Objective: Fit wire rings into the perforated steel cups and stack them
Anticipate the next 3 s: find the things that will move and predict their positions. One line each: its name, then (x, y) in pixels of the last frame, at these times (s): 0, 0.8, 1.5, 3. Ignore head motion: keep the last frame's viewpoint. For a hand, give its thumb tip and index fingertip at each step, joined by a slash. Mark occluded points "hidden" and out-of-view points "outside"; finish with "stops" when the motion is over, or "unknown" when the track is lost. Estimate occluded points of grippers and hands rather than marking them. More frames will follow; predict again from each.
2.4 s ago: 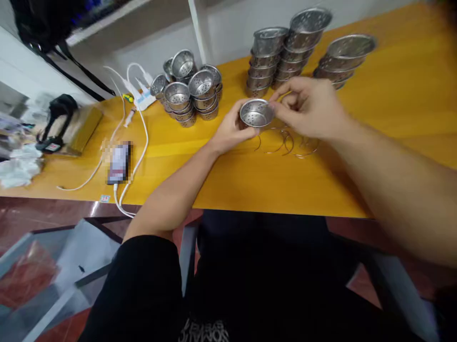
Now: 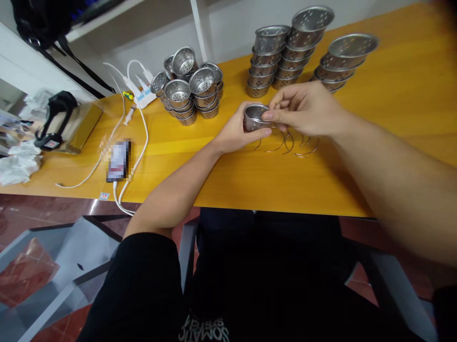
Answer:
perforated steel cup: (255, 119) (250, 114) (250, 115) (233, 98)
left hand: (270, 133)/(261, 107) (266, 125)/(254, 101) (265, 126)/(255, 100) (244, 122)/(246, 106)
right hand: (264, 124)/(270, 116) (260, 117)/(265, 109) (259, 126)/(253, 118) (255, 126)/(252, 124)

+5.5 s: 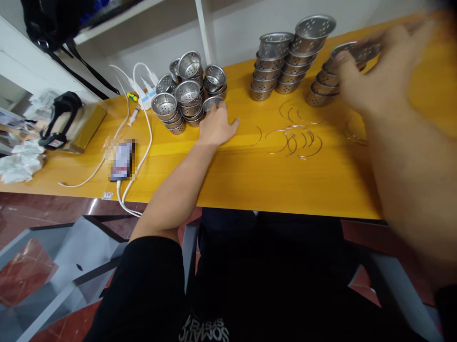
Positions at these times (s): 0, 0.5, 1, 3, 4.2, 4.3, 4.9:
perforated steel cup: (355, 53) (351, 59) (356, 57) (250, 104) (250, 101) (252, 102) (250, 105)
thin wire ring: hidden hidden hidden (296, 119) (288, 109) (289, 110) (287, 105)
left hand: (237, 121)/(229, 109) (245, 118)/(240, 100) (248, 122)/(246, 106) (254, 119)/(248, 82) (258, 116)/(246, 79) (259, 117)/(246, 79) (263, 119)/(249, 84)
right hand: (340, 55)/(355, 45) (320, 77)/(370, 31) (318, 75)/(366, 48) (301, 121)/(301, 119) (282, 96)/(284, 95) (283, 96)/(285, 94) (287, 93)/(285, 93)

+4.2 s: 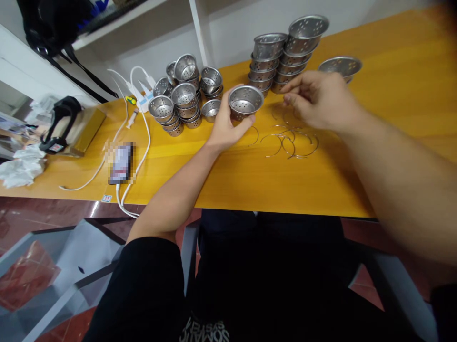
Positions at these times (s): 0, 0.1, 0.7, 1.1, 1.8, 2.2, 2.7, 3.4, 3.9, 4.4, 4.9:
perforated steel cup: (211, 110) (211, 110) (211, 110) (211, 110) (211, 110) (211, 110) (211, 110) (211, 110) (211, 110) (211, 110) (223, 115)
perforated steel cup: (245, 103) (247, 103) (245, 107) (255, 113) (259, 117) (253, 114) (255, 116) (254, 113) (253, 112) (240, 100) (235, 100)
thin wire ring: (283, 109) (284, 110) (282, 106) (272, 110) (265, 110) (257, 116) (257, 117) (259, 109) hidden hidden hidden
left hand: (253, 117)/(240, 80) (254, 118)/(241, 81) (258, 120)/(244, 86) (267, 127)/(255, 94) (275, 134)/(263, 99) (267, 125)/(259, 106) (270, 128)/(260, 105) (264, 126)/(255, 97) (262, 126)/(259, 91) (253, 111)/(234, 78) (246, 106)/(228, 80)
right hand: (276, 97)/(279, 95) (277, 97)/(279, 95) (280, 94)/(279, 93) (260, 107)/(269, 106) (257, 107)/(266, 104) (265, 122)/(265, 115) (261, 121)/(271, 115) (265, 105)/(266, 103) (264, 125)/(251, 118) (267, 114)/(258, 97) (265, 115)/(259, 106)

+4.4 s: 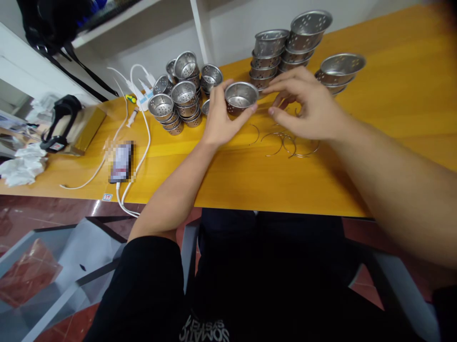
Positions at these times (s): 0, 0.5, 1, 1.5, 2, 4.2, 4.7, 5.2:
perforated steel cup: (206, 108) (221, 113) (232, 117) (239, 120) hidden (223, 115) (223, 115) (217, 114)
perforated steel cup: (241, 98) (235, 98) (226, 102) (237, 106) (228, 103) (222, 103) (222, 103) (217, 101)
perforated steel cup: (342, 67) (342, 67) (342, 67) (342, 67) (342, 67) hidden hidden (348, 58)
left hand: (254, 110)/(235, 76) (246, 105)/(229, 78) (239, 106)/(218, 88) (247, 115)/(230, 92) (238, 112)/(221, 91) (255, 132)/(255, 112) (254, 132)/(250, 113) (250, 127)/(247, 115)
right hand: (268, 112)/(258, 95) (266, 113)/(259, 104) (266, 113)/(258, 105) (265, 113)/(260, 108) (264, 114)/(259, 109) unknown

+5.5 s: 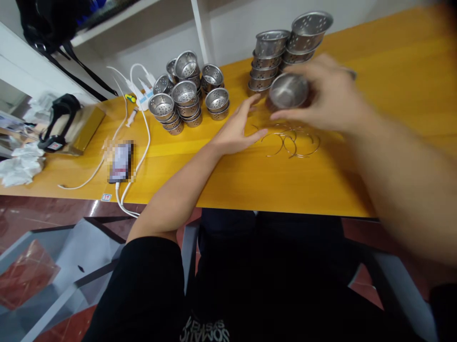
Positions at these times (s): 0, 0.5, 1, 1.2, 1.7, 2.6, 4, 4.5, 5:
perforated steel cup: (288, 93) (256, 113) (257, 117) (257, 118) (258, 118) (272, 136) (260, 113) (260, 117) (260, 120)
thin wire ring: hidden hidden (283, 128) (282, 123) (286, 115) (284, 105) (285, 99) (277, 109) (269, 112)
left hand: (266, 130)/(263, 95) (268, 123)/(257, 100) (271, 127)/(260, 106) (270, 129)/(261, 107) (268, 131)/(260, 109) (278, 155)/(275, 131) (271, 128)/(264, 96) (272, 133)/(263, 103) (274, 136)/(263, 105)
right hand: (273, 110)/(280, 73) (278, 141)/(291, 125) (293, 128)/(285, 127) (291, 130)/(284, 124) (292, 115)/(287, 109) (275, 98)/(282, 89) (281, 94)/(278, 93) (267, 110)/(273, 109) (263, 111)/(270, 109)

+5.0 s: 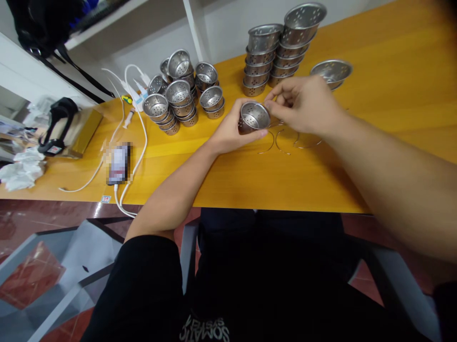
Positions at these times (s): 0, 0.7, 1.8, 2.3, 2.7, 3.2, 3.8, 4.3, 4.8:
perforated steel cup: (253, 118) (251, 116) (248, 114) (247, 113) (245, 110) (245, 108) (226, 95) (233, 96) (215, 88)
thin wire ring: (263, 109) (255, 112) (250, 117) (248, 119) (249, 111) hidden hidden hidden hidden
left hand: (267, 134)/(256, 102) (269, 127)/(256, 108) (263, 128)/(253, 104) (263, 129)/(252, 102) (260, 123)/(248, 95) (259, 122)/(246, 89) (237, 103)/(216, 83) (244, 104)/(228, 80) (224, 99)/(210, 69)
right hand: (256, 109)/(263, 107) (256, 111)/(259, 113) (257, 120)/(262, 116) (255, 123)/(257, 119) (257, 113)/(258, 107) (258, 121)/(247, 113) (257, 114)/(252, 105) stops

